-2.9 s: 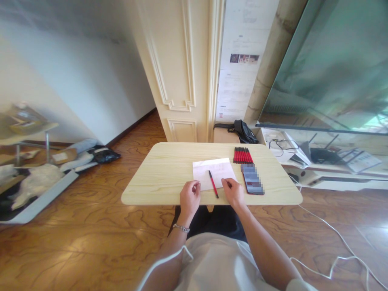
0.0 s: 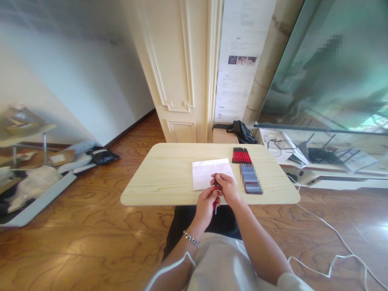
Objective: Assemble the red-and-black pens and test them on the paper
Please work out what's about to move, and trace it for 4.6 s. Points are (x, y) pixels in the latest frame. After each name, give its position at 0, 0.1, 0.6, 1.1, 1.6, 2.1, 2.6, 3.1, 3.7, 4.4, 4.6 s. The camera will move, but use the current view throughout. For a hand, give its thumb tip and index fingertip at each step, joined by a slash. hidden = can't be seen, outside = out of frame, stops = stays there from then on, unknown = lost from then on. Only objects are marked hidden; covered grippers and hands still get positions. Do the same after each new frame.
red pen barrel: (215, 200) (215, 199) (214, 198) (214, 197) (210, 202) (205, 202) (209, 203) (209, 204) (212, 204) stops
black pen grip tip: (216, 180) (216, 179) (215, 178) (216, 176) (216, 164) (206, 175) stops
thin ink refill: hidden hidden hidden hidden (210, 183) (204, 183) (208, 185) (207, 185) (218, 170) stops
left hand: (217, 190)/(220, 190) (217, 190)/(220, 190) (217, 190)/(219, 189) (217, 190)/(217, 185) (212, 192)/(213, 187) (207, 191)/(207, 185) (211, 192)/(212, 188) (210, 191)/(211, 187) (213, 193)/(215, 188) (212, 189)/(210, 184) (214, 190)/(211, 184)
right hand: (217, 175)/(214, 178) (218, 175)/(214, 176) (217, 177)/(214, 178) (215, 179)/(213, 177) (214, 165)/(213, 164) (208, 171)/(208, 176) (214, 170)/(215, 176) (214, 174)/(212, 178) (217, 171)/(218, 169) (215, 186)/(208, 187) (215, 188)/(209, 191)

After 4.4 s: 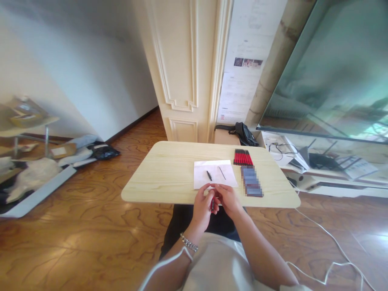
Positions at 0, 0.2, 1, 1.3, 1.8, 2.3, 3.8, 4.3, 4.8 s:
red pen barrel: (212, 203) (213, 203) (214, 201) (214, 196) (230, 175) (230, 175) (231, 172) (211, 180) (213, 182)
left hand: (214, 190)/(212, 184) (216, 191)/(212, 184) (214, 191)/(213, 187) (212, 189)/(210, 185) (215, 189)/(212, 184) (208, 186)/(208, 186) (196, 184)/(196, 182) (215, 180)/(215, 178) (218, 183)/(218, 180)
right hand: (216, 186)/(210, 187) (217, 189)/(210, 191) (225, 171)/(224, 173) (219, 188)/(217, 188) (231, 177)/(230, 176) (231, 175)/(232, 177) (231, 173)/(230, 176) (225, 174)/(222, 174) (227, 173)/(226, 174)

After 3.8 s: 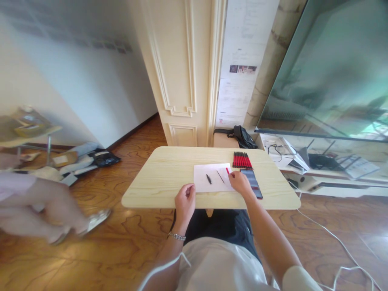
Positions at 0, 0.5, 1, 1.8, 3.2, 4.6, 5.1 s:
red pen barrel: (230, 175) (210, 183) (212, 185) stops
thin ink refill: (221, 177) (221, 176) (221, 176) (220, 176) (221, 169) (215, 179) (214, 180)
left hand: (195, 187)/(195, 185) (213, 183)/(214, 181) (217, 185)/(217, 183) (217, 186)/(219, 185) stops
right hand: (230, 175)/(230, 178) (224, 177)/(221, 177) (226, 176)/(225, 177) (217, 180)/(215, 179) (223, 166)/(222, 166) (216, 176)/(214, 176) (211, 176)/(210, 175)

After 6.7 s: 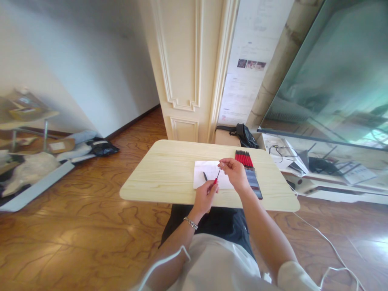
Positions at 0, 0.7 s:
right hand: (221, 165)/(220, 162) (219, 172)/(218, 170)

